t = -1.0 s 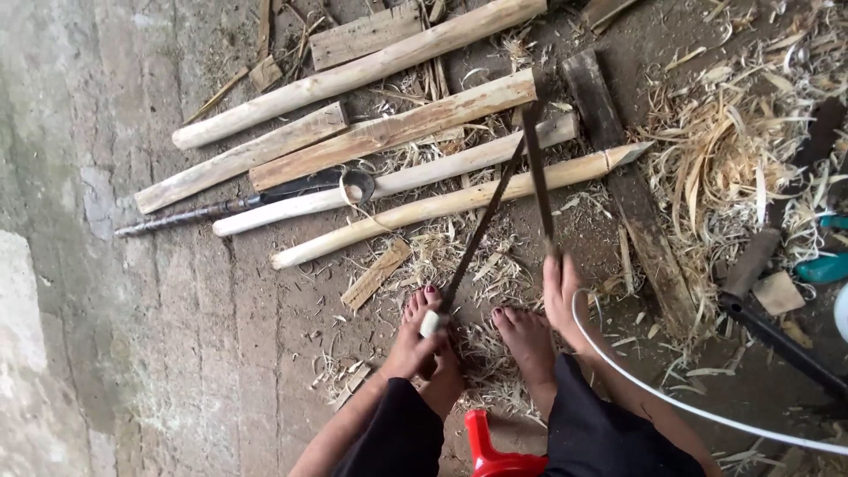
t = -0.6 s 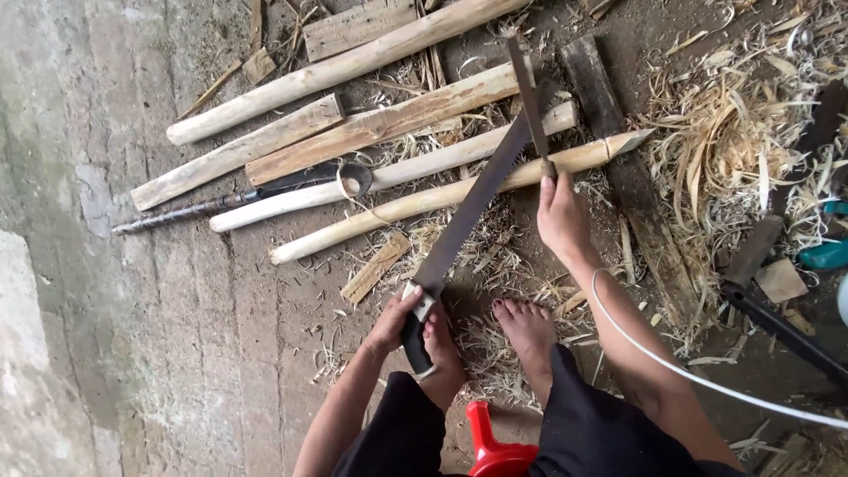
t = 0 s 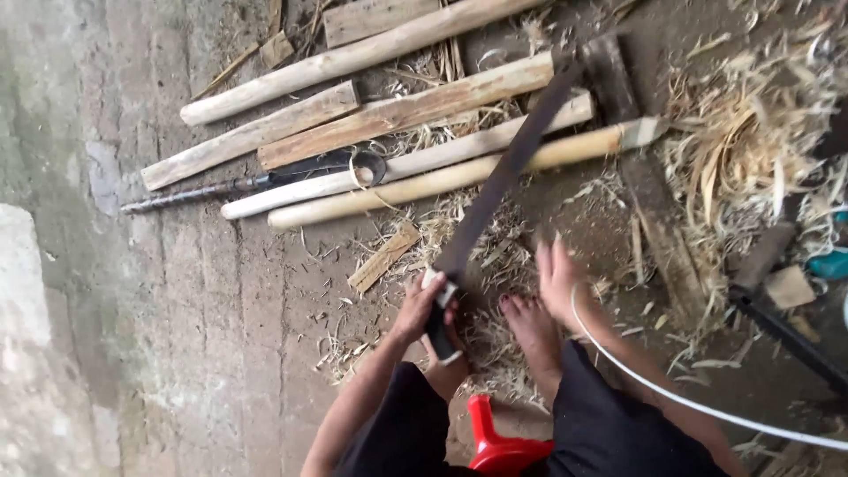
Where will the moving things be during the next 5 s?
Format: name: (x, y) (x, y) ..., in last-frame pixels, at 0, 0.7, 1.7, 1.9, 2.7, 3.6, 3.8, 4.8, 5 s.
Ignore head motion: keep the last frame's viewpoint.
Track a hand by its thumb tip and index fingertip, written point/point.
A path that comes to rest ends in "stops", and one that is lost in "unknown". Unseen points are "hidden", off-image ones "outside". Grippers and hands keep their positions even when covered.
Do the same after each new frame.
long flat metal file: (543, 121) (540, 138) (478, 274) (488, 247) (536, 115) (484, 245) (475, 269) (501, 163) (474, 273)
right hand: (535, 247)/(546, 242) (546, 204)/(550, 214) (528, 315)/(530, 302) (538, 251)/(549, 254) (545, 196)/(548, 203) (520, 290)/(530, 278) (514, 293)/(523, 278) (526, 224)/(539, 222) (526, 309)/(534, 296)

